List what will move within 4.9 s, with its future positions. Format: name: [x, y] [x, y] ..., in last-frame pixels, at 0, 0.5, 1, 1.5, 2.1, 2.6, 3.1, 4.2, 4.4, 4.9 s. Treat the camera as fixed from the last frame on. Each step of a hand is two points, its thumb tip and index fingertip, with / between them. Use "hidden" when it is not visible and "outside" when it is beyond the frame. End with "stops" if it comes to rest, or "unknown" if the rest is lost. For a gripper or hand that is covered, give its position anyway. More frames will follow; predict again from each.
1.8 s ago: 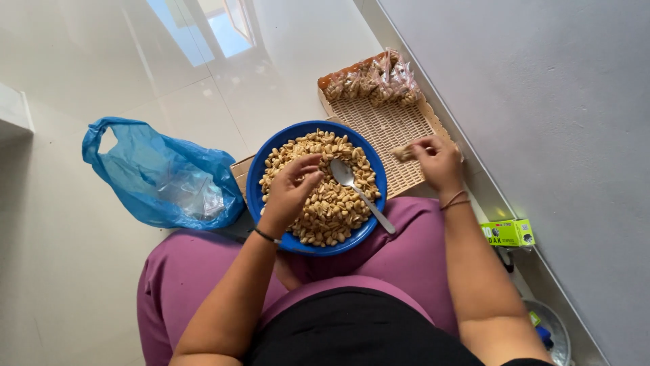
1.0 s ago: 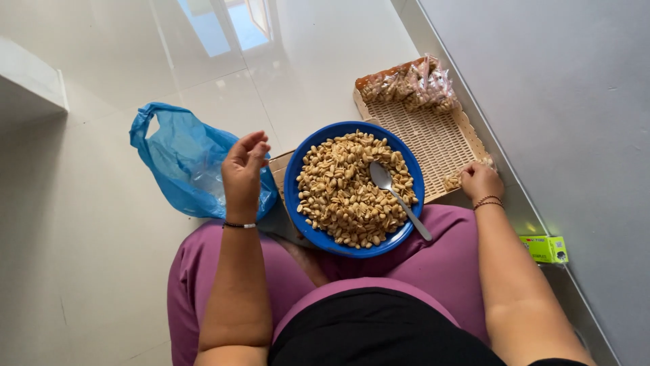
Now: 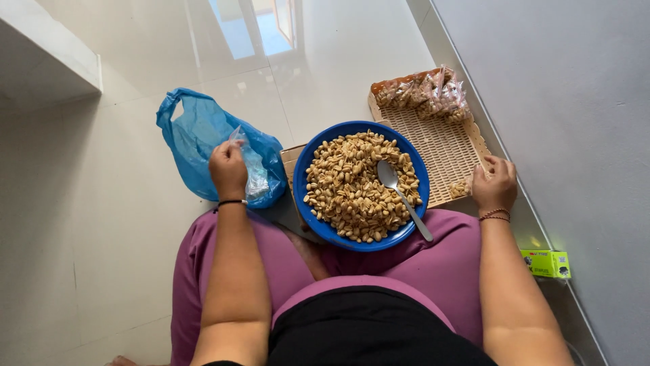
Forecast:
small clear plastic pouch: [237, 139] [343, 176] [378, 176] [383, 180] [377, 181] [383, 174] [380, 177] [370, 183] [360, 199] [347, 202]
left hand: [234, 145]/[243, 143] [338, 174]/[342, 172] [381, 181]/[361, 181] [386, 181]/[382, 186] [376, 186]/[374, 195] [395, 331]/[415, 303] [363, 308]/[366, 289] [350, 300]/[358, 284] [364, 252]/[355, 192] [382, 228]/[384, 218]
right hand: [477, 168]/[485, 159] [371, 175]/[366, 161] [391, 176]/[391, 175] [386, 182]/[380, 182] [383, 189]/[376, 189] [394, 178]/[390, 180] [388, 185]/[387, 186] [379, 190]/[378, 189] [375, 199]/[366, 204] [372, 222]/[368, 225]

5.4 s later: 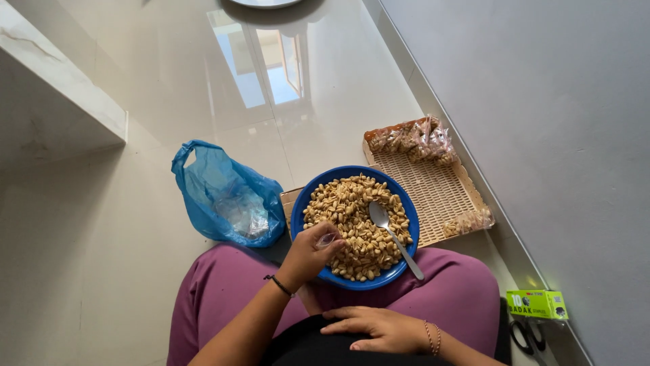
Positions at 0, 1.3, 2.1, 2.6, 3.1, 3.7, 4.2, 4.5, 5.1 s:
metal spoon: [393, 237] [395, 236] [400, 226] [412, 215] [412, 188] [392, 186] [398, 187] [400, 192] [400, 197]
small clear plastic pouch: [326, 240] [325, 236] [322, 226] [329, 198] [347, 192] [354, 203] [358, 205] [360, 207] [363, 208]
left hand: [345, 241]/[340, 241] [346, 232]/[334, 239] [344, 217]/[335, 225] [352, 197]/[334, 201] [352, 191]/[347, 190] [362, 208]/[354, 196] [369, 208]/[356, 203] [374, 212]/[361, 202] [381, 213]/[364, 190]
right hand: [350, 348]/[322, 330] [405, 271]/[398, 251] [432, 217]/[419, 220] [462, 210]/[445, 212] [477, 173]/[457, 176] [421, 160]/[411, 171] [425, 157]/[417, 172] [435, 164]/[422, 181] [417, 184]/[413, 192]

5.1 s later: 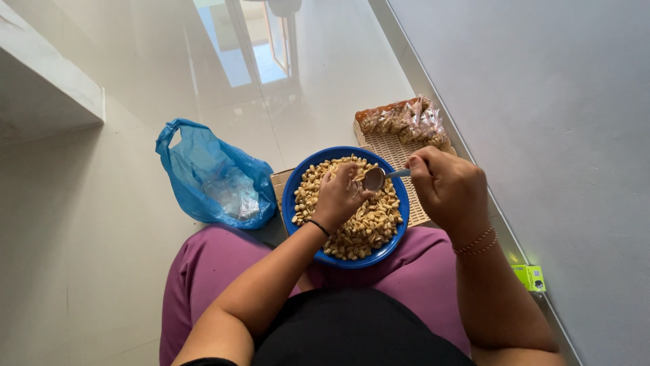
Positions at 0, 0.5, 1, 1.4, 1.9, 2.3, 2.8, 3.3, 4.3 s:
metal spoon: [396, 174] [418, 180] [392, 199] [395, 203] [422, 186] [409, 171] [401, 175] [381, 185] [425, 192]
small clear plastic pouch: [356, 186] [352, 193] [351, 195] [344, 191] [336, 173] [355, 182] [358, 185] [361, 193] [347, 194]
left hand: [374, 191]/[358, 168] [372, 199]/[357, 190] [374, 198]/[359, 196] [369, 191]/[358, 185] [359, 170]/[346, 170] [363, 186]/[354, 177] [362, 193]/[358, 179] [372, 195]/[363, 185] [363, 193]/[351, 193]
right hand: [413, 160]/[408, 168] [450, 160]/[440, 170] [427, 188]/[413, 191] [419, 194]/[407, 198] [468, 178]/[451, 181] [454, 153]/[437, 162] [427, 159]/[416, 168] [394, 182]/[389, 180] [458, 182]/[443, 188]

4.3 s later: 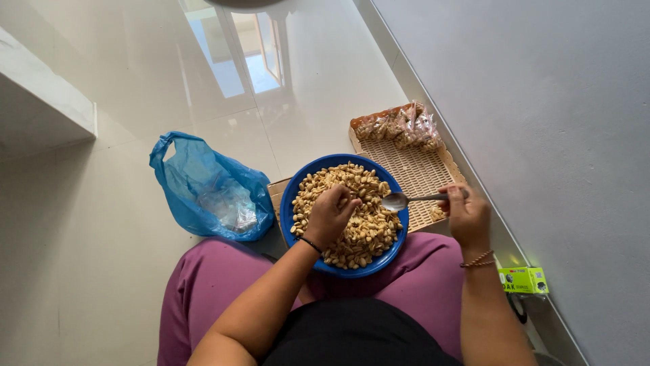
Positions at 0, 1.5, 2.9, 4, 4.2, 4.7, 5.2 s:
metal spoon: [422, 198] [396, 209] [407, 184] [393, 235] [389, 233] [371, 216] [371, 216]
small clear plastic pouch: [344, 203] [351, 209] [355, 196] [349, 201] [351, 207] [359, 217] [354, 213]
left hand: [360, 202]/[348, 202] [359, 217]/[361, 185] [363, 204]/[359, 170] [368, 211]/[357, 171] [372, 222]/[365, 178] [375, 241]/[371, 185] [359, 220]/[357, 205]
right hand: [454, 187]/[440, 194] [422, 199]/[410, 202] [447, 166]/[429, 176] [400, 264]/[397, 246] [401, 259]/[396, 241] [357, 236]/[353, 222] [355, 218]/[357, 211]

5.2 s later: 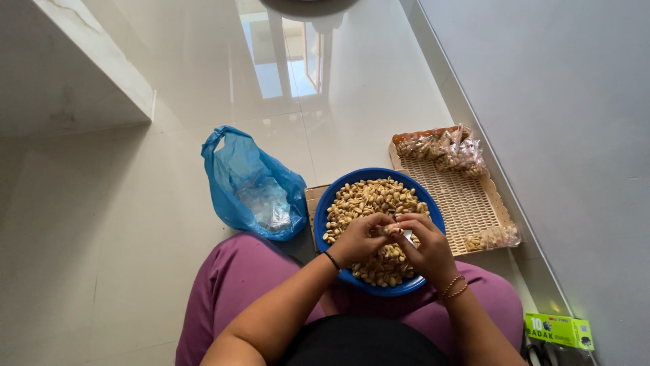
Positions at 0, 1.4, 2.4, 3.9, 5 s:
left hand: [395, 237]/[395, 222] [389, 213]/[393, 208] [394, 228]/[397, 222] [402, 234]/[403, 224] [399, 226]/[400, 226]
right hand: [393, 235]/[396, 228] [393, 219]/[397, 213] [394, 233]/[393, 227] [404, 236]/[405, 236] [402, 232]/[402, 230]

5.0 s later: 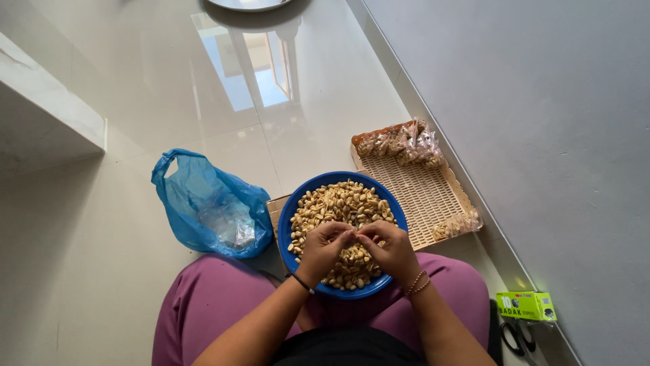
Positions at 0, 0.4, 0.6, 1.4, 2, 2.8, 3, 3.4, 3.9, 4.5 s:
small clear plastic pouch: [353, 239] [349, 233] [346, 236] [350, 225] [405, 209] [433, 231] stops
left hand: [354, 229]/[356, 229] [361, 235]/[354, 217] [356, 245]/[353, 219] [356, 229]/[355, 202] [352, 227]/[340, 190] [295, 221]/[280, 197] [294, 221]/[281, 197] [246, 202]/[247, 204] [228, 219]/[231, 219] [187, 208]/[188, 205]
right hand: [357, 235]/[357, 232] [354, 231]/[355, 230] [348, 237]/[351, 232] [347, 227]/[350, 213] [404, 206]/[411, 203] [437, 226]/[434, 223] [431, 229]/[432, 224] [434, 219]/[435, 210] [430, 218]/[431, 213] [440, 210]/[441, 206]

